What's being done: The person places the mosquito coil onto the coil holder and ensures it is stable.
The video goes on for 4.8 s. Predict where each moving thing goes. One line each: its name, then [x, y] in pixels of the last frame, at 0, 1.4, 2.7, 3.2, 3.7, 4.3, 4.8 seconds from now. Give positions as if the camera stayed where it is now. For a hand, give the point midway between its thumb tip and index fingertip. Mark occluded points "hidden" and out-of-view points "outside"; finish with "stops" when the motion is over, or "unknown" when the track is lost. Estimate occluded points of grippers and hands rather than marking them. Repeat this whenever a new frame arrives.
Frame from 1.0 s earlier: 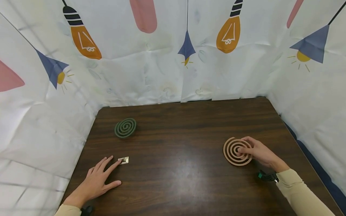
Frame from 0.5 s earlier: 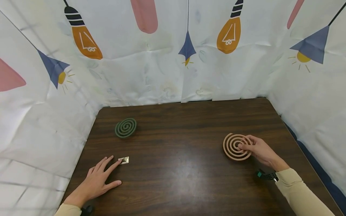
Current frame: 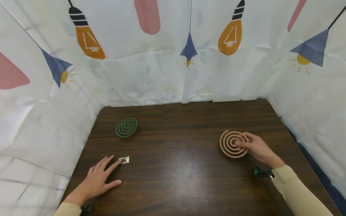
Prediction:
tan spiral mosquito coil: [234, 144] [221, 140] [199, 138] [190, 140] [180, 141] [173, 142] [167, 144]
right hand: [233, 141] [220, 136] [196, 136] [187, 137] [178, 139] [170, 140] [164, 142]

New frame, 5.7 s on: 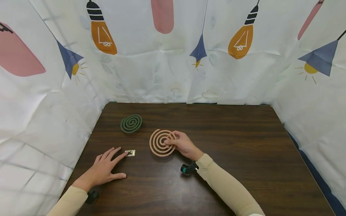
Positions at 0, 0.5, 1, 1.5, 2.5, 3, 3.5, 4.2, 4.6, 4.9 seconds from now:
tan spiral mosquito coil: [163, 143] [155, 144] [147, 145] [142, 146] [133, 149] [130, 151] stops
right hand: [160, 140] [151, 142] [143, 143] [140, 144] [131, 146] [126, 149] stops

